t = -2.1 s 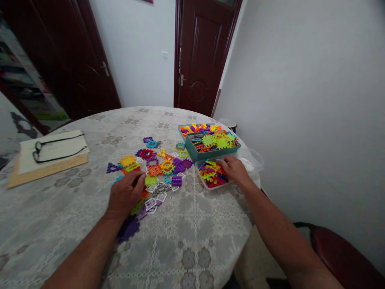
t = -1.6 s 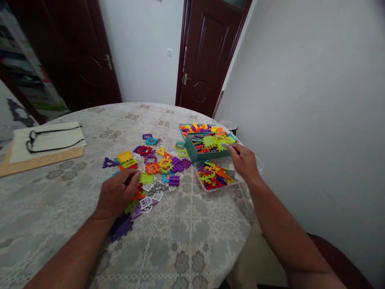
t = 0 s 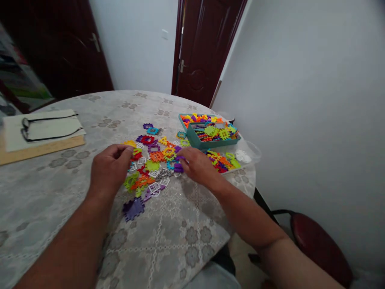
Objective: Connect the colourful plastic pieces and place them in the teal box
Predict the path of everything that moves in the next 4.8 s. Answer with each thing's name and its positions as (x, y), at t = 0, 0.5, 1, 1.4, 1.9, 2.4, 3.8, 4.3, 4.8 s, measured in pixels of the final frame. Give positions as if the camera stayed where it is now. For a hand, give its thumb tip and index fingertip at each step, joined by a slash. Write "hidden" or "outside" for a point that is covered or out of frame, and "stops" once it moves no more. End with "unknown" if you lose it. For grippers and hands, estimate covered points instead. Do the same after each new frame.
lime green toothed plastic piece: (233, 161) (230, 157) (230, 159) (229, 160) (235, 156) (226, 119) hidden hidden hidden
left hand: (132, 151)/(133, 153) (139, 154)/(138, 155) (142, 162)/(142, 162) (143, 164)/(143, 165) (144, 164)/(143, 165) (144, 164)/(144, 166) (119, 158)/(121, 159) (133, 166)/(137, 167) (145, 170)/(151, 161)
right hand: (181, 159)/(176, 158) (235, 163)/(228, 154) (230, 164)/(230, 159) (230, 164)/(228, 160) (238, 158)/(234, 156) (222, 126)/(224, 123) (184, 148)/(180, 144) (172, 158)/(171, 157) (153, 167)/(146, 161)

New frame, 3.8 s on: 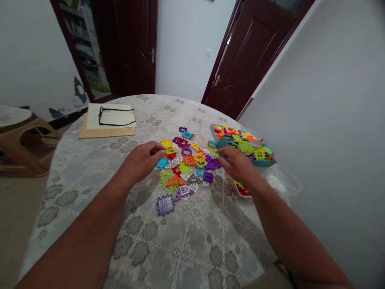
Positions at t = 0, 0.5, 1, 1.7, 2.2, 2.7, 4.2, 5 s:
solid lime green square piece: (184, 168) (184, 168) hidden hidden hidden hidden (163, 158) (181, 163)
orange square plastic piece: (189, 161) (189, 161) (187, 163) (185, 166) (186, 165) (185, 167) (179, 167) (188, 157)
left hand: (167, 153)/(165, 154) (175, 163)/(175, 164) (184, 169)/(189, 162) (173, 169)/(179, 164) (175, 169)/(179, 165) (175, 169)/(179, 166) (169, 158)/(167, 156) (178, 162)/(175, 158)
right hand: (220, 158)/(215, 153) (203, 163)/(201, 163) (190, 168)/(184, 161) (191, 169)/(190, 162) (198, 161)/(195, 164) (191, 164)/(185, 168) (182, 176)/(180, 173) (192, 162)/(188, 154)

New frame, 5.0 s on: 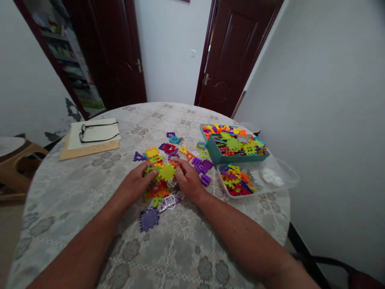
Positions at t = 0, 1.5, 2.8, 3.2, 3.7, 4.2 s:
solid lime green square piece: (166, 172) (160, 174) (222, 141) (219, 140) (215, 138) hidden
orange square plastic piece: (173, 165) (172, 172) (229, 139) hidden hidden hidden
left hand: (160, 172)/(158, 168) (163, 173)/(164, 164) (165, 180)/(165, 174) (165, 180)/(166, 174) (163, 180)/(166, 176) (161, 184)/(165, 176)
right hand: (177, 169)/(172, 161) (177, 167)/(172, 161) (226, 141)/(227, 136) (224, 141)/(224, 136) (220, 139)/(217, 134) (217, 140)/(213, 138)

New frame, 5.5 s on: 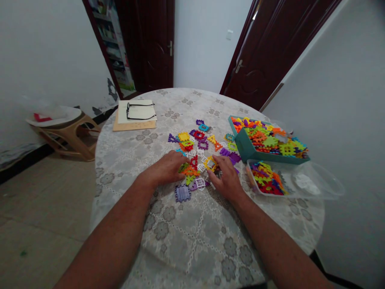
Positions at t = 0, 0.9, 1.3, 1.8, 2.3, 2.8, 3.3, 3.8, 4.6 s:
yellow square frame piece: (210, 164) (211, 165) (211, 166) (217, 162) (212, 164) (213, 166) (217, 165) (214, 173) (202, 188)
left hand: (183, 175)/(191, 165) (189, 150)/(187, 141) (190, 155)/(189, 152) (202, 162)/(203, 158) (196, 159)/(196, 156) (211, 164)/(212, 165) (178, 141)/(180, 138) (181, 141)/(182, 134) (180, 155)/(180, 150)
right hand: (209, 170)/(211, 156) (215, 170)/(209, 162) (215, 171)/(209, 163) (221, 165)/(219, 153) (216, 167)/(212, 158) (218, 165)/(215, 161) (220, 163)/(219, 159) (215, 165)/(212, 164) (203, 190)/(199, 170)

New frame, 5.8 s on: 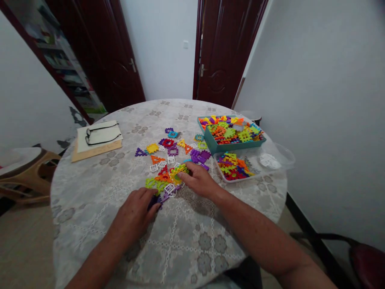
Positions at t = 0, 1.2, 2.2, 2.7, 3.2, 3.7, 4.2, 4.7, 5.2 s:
solid purple square piece: (154, 202) (156, 199) (196, 162) (229, 129) stops
yellow square frame piece: (178, 174) (235, 134) hidden hidden hidden hidden hidden hidden hidden
ridged purple plastic piece: (203, 170) (203, 170) (203, 170) (203, 170) (198, 164) (193, 158) (196, 161) (194, 160) (187, 164)
left hand: (158, 204)/(159, 197) (160, 204)/(158, 187) (185, 183)/(184, 164) (150, 162)/(152, 159) (153, 163)/(156, 161) stops
right hand: (179, 175)/(184, 177) (236, 136)/(233, 128) (203, 165)/(199, 157) (233, 128)/(232, 121) (201, 174)/(201, 169) (198, 159)/(201, 159) (199, 165)/(200, 161) (198, 161)/(195, 155) (186, 168)/(187, 164)

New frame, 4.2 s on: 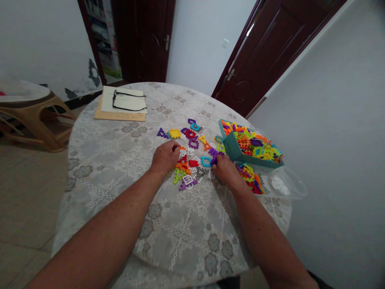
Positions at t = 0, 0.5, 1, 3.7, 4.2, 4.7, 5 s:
right hand: (215, 165)/(216, 161) (217, 160)/(214, 154) (205, 163)/(205, 160) (232, 163)/(223, 161) unknown

